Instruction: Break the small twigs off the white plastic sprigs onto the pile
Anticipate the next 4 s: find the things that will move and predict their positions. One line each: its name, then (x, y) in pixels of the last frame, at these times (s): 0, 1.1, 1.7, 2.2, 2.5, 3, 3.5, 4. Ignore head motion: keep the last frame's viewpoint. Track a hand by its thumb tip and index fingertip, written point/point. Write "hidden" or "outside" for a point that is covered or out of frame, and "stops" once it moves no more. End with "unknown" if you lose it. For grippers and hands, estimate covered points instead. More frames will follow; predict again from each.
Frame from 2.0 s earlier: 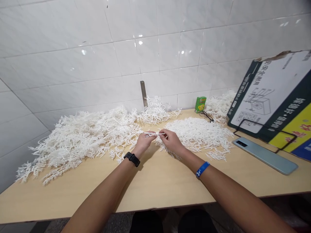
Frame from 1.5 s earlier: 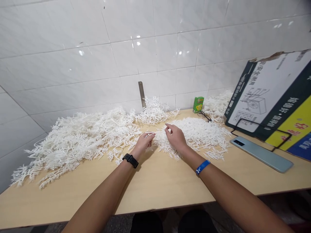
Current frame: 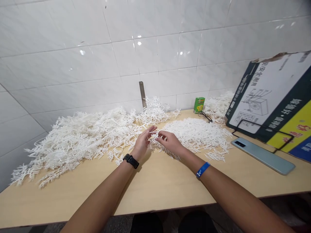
left hand: (150, 130)/(155, 126) (154, 135)/(153, 140) (148, 129)/(147, 136) (150, 132)/(149, 140) (152, 133)/(154, 139) (158, 137)/(157, 136) (147, 129)/(148, 136) (152, 132)/(153, 133)
right hand: (156, 139)/(155, 138) (159, 142)/(161, 145) (164, 133)/(162, 135) (155, 139)/(157, 145) (156, 136)/(158, 143) (157, 138)/(158, 140) (155, 142)/(159, 148) (167, 132)/(162, 131)

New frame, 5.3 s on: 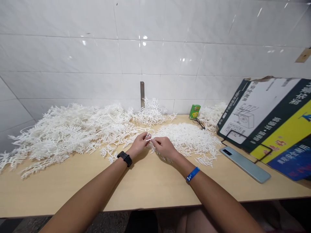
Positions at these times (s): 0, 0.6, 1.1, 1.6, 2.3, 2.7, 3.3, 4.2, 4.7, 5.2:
white plastic sprig: (149, 138) (137, 131) (142, 132) (150, 136) (147, 136) (146, 137) (153, 138) (156, 140) stops
left hand: (152, 137)/(149, 141) (140, 129)/(139, 133) (144, 132)/(143, 130) (148, 134)/(148, 132) (150, 136)/(146, 133) (148, 134)/(144, 133) (154, 139)/(154, 133) (158, 142)/(152, 150) (158, 143)/(151, 150) (157, 144)/(158, 145)
right hand: (152, 140)/(154, 149) (149, 144)/(151, 153) (163, 136)/(157, 131) (153, 139)/(152, 139) (158, 134)/(158, 135) (157, 134)/(159, 135) (154, 136)/(155, 137) (159, 133)/(162, 142) (161, 132)/(163, 141) (158, 132)/(162, 140)

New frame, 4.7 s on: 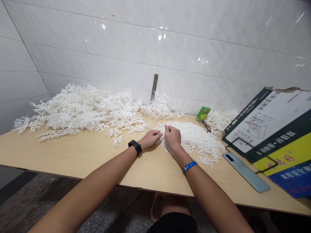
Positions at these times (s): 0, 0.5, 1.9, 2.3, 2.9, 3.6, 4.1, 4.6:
white plastic sprig: (162, 132) (163, 132) (162, 132) (160, 134) (159, 130) (159, 133) (156, 130) (160, 131)
left hand: (164, 135)/(156, 140) (163, 135)/(163, 137) (161, 132)/(157, 138) (162, 134)/(158, 141) (161, 132)/(159, 137) (160, 134)/(161, 140) (162, 132)/(162, 127) (162, 132)/(162, 134)
right hand: (168, 125)/(169, 134) (166, 124)/(168, 132) (164, 126)/(167, 135) (174, 122)/(173, 129) (163, 127)/(165, 134) (173, 123)/(170, 128) (163, 127)/(166, 134) (162, 128)/(164, 135)

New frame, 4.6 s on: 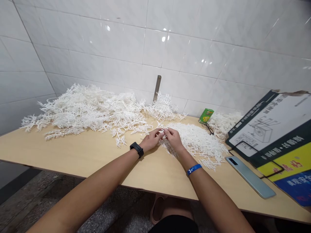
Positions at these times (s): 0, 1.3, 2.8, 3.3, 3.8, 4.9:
white plastic sprig: (162, 132) (165, 132) (166, 141) (179, 124) (197, 83) hidden
left hand: (164, 134)/(164, 135) (163, 134)/(165, 134) (167, 140)/(164, 149) unknown
right hand: (164, 129)/(166, 136) (168, 127)/(167, 132) (181, 123)/(179, 129) (176, 122)/(171, 127) (185, 97)/(186, 94) (148, 136)/(143, 134)

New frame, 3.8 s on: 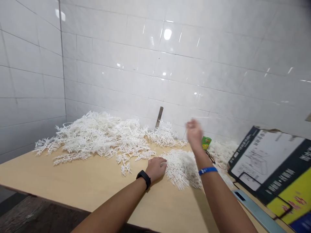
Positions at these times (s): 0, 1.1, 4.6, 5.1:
left hand: (167, 166)/(169, 164) (147, 147)/(150, 146) (121, 158)/(127, 147) (120, 159)/(125, 146)
right hand: (188, 130)/(188, 127) (156, 165)/(151, 162) (146, 168)/(141, 168) (145, 207)/(140, 212)

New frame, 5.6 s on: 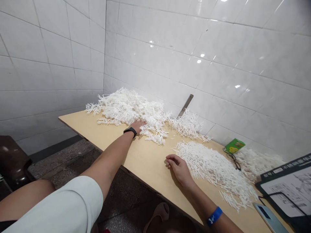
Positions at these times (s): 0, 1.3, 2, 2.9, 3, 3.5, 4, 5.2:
white plastic branching sprig: (156, 133) (156, 141) (164, 169) (139, 222) (139, 219) (140, 201) (134, 208) (161, 138)
right hand: (168, 158)/(167, 158) (146, 160)/(149, 162) (172, 201)/(165, 190) (147, 201)/(143, 206) (150, 201)/(146, 203) (146, 199)/(146, 201) (137, 203)/(138, 202) (170, 150)/(171, 155)

